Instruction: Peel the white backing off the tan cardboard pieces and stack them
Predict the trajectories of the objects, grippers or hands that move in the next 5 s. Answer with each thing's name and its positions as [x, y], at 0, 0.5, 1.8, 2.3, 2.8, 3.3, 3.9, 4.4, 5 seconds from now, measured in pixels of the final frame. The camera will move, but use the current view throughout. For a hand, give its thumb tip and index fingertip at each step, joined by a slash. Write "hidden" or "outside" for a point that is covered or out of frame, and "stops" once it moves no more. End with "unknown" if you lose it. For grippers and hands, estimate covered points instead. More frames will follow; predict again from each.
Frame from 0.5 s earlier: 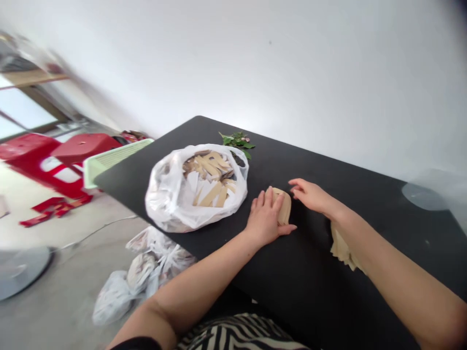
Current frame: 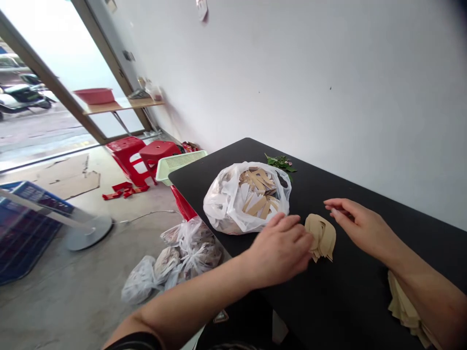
bundle of tan and white U-shaped cardboard pieces: [255, 203] [255, 203] [266, 202] [264, 200] [272, 191] [291, 173] [316, 240] [283, 263] [309, 306]
left hand: [311, 257]/[313, 239] [247, 237]/[256, 225] [258, 226]/[266, 219] [258, 225]/[265, 218] [258, 227]/[265, 219] [263, 242]/[265, 220] [342, 282]/[315, 213] [290, 264]/[291, 239] [320, 312]/[318, 281]
right hand: [332, 212]/[324, 204] [274, 203]/[274, 200] [270, 211]/[278, 203] [268, 209]/[271, 204] [278, 194]/[280, 191] [301, 173]/[308, 169] [307, 230]/[316, 226] [313, 249]/[309, 234] [335, 310]/[343, 291]

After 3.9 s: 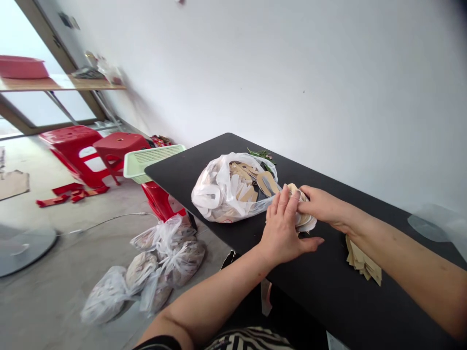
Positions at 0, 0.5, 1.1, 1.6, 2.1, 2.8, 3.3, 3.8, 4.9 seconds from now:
bundle of tan and white U-shaped cardboard pieces: [299, 209] [274, 233] [299, 258] [304, 264] [308, 264] [294, 260] [289, 259] [290, 264] [299, 276]
left hand: [317, 241]/[296, 191] [279, 234]/[277, 217] [304, 263]/[299, 245] [300, 266]/[298, 254] [303, 268]/[298, 253] [289, 256]/[292, 251] [295, 257]/[290, 245] [303, 259]/[299, 245] [284, 240]/[299, 251]
right hand: [290, 207]/[296, 203] [297, 216]/[293, 208] [313, 261]/[318, 247] [324, 259]/[321, 257] [321, 260]/[321, 258] [314, 251]/[316, 256] [315, 251]/[315, 251] [297, 250]/[292, 241] [302, 250]/[299, 251]

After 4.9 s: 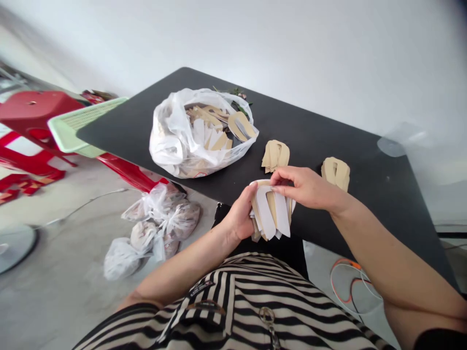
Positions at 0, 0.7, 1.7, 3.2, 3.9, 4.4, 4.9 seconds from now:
bundle of tan and white U-shaped cardboard pieces: [270, 208] [260, 203] [257, 194] [279, 190] [261, 200] [247, 196] [244, 191]
tan U-shaped cardboard piece: hidden [274, 208] [288, 190] [336, 171] stops
tan U-shaped cardboard piece: hidden hidden [268, 195] [290, 198] [277, 208] [286, 157] [276, 153]
left hand: [259, 181]/[275, 188] [257, 188]/[268, 188] [257, 191]/[254, 181] [281, 187]/[276, 180] [263, 190]/[262, 182] [246, 188]/[247, 183] [245, 183]/[244, 177]
right hand: [276, 187]/[274, 188] [266, 191]/[270, 189] [296, 188]/[295, 189] [348, 160]/[349, 161] [277, 191]/[274, 184] [287, 141]/[292, 144] [276, 157]/[273, 151]

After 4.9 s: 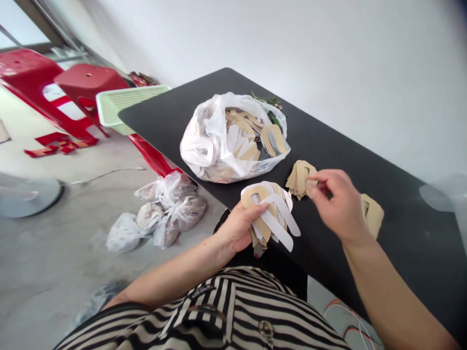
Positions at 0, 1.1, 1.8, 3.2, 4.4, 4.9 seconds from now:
bundle of tan and white U-shaped cardboard pieces: [268, 212] [277, 218] [293, 222] [295, 224] [280, 225] [278, 231]
tan U-shaped cardboard piece: [281, 218] [289, 220] [377, 213] [372, 216] stops
tan U-shaped cardboard piece: hidden hidden [287, 222] [288, 221] [277, 228] [279, 233]
left hand: [272, 205]/[270, 196] [279, 213]/[279, 206] [295, 217]/[293, 209] [297, 218]/[294, 209] [262, 201]/[284, 206] [266, 203]/[287, 211]
right hand: [310, 184]/[308, 177] [287, 240]/[281, 234] [402, 208]/[396, 213] [381, 203]/[364, 190] [291, 234]/[286, 218] [284, 222]/[277, 206]

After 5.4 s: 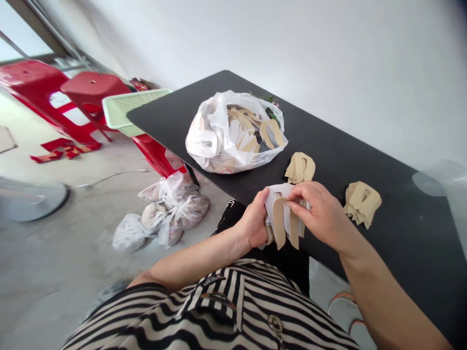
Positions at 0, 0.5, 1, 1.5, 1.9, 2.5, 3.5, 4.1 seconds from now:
bundle of tan and white U-shaped cardboard pieces: [283, 212] [289, 212] [281, 209] [280, 200] [283, 204] stops
tan U-shaped cardboard piece: [285, 220] [290, 195] [308, 164] [302, 167] stops
tan U-shaped cardboard piece: hidden hidden [277, 207] [280, 198] [281, 203] stops
left hand: [269, 189]/[290, 196] [276, 190]/[292, 197] [276, 194]/[284, 197] [277, 188]/[277, 184] [279, 193]/[280, 188] [290, 199]/[281, 186] [293, 199]/[282, 184] [294, 199]/[282, 185]
right hand: [292, 201]/[291, 201] [303, 183]/[305, 183] [312, 154]/[313, 153] [291, 195]/[290, 188] [287, 207]/[284, 202] [290, 205]/[287, 204] [293, 201]/[289, 203] [293, 201]/[290, 204]

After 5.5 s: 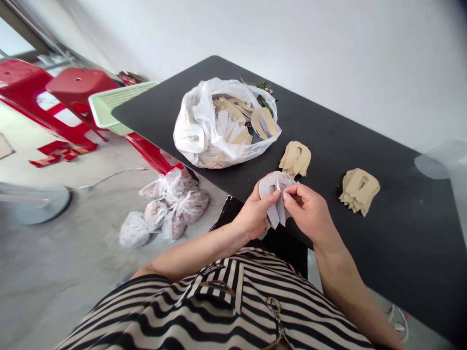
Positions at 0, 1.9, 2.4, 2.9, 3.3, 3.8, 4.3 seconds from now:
bundle of tan and white U-shaped cardboard pieces: [277, 196] [281, 195] [287, 196] [285, 201] [271, 202] [271, 193] [276, 193]
tan U-shaped cardboard piece: [274, 196] [386, 193] [360, 184] [364, 178] stops
tan U-shaped cardboard piece: hidden [283, 191] [289, 193] [288, 200] [274, 205] [296, 156] [294, 153]
left hand: [283, 192]/[275, 177] [276, 187]/[281, 181] [282, 185]/[285, 181] [280, 191]/[277, 180] [270, 190]/[268, 180] [268, 181]/[266, 175] [277, 181]/[273, 176]
right hand: [283, 195]/[282, 197] [403, 191]/[402, 185] [376, 187]/[373, 183] [329, 193]/[325, 178] [292, 190]/[289, 187] [304, 140]/[307, 142] [295, 182]/[289, 174]

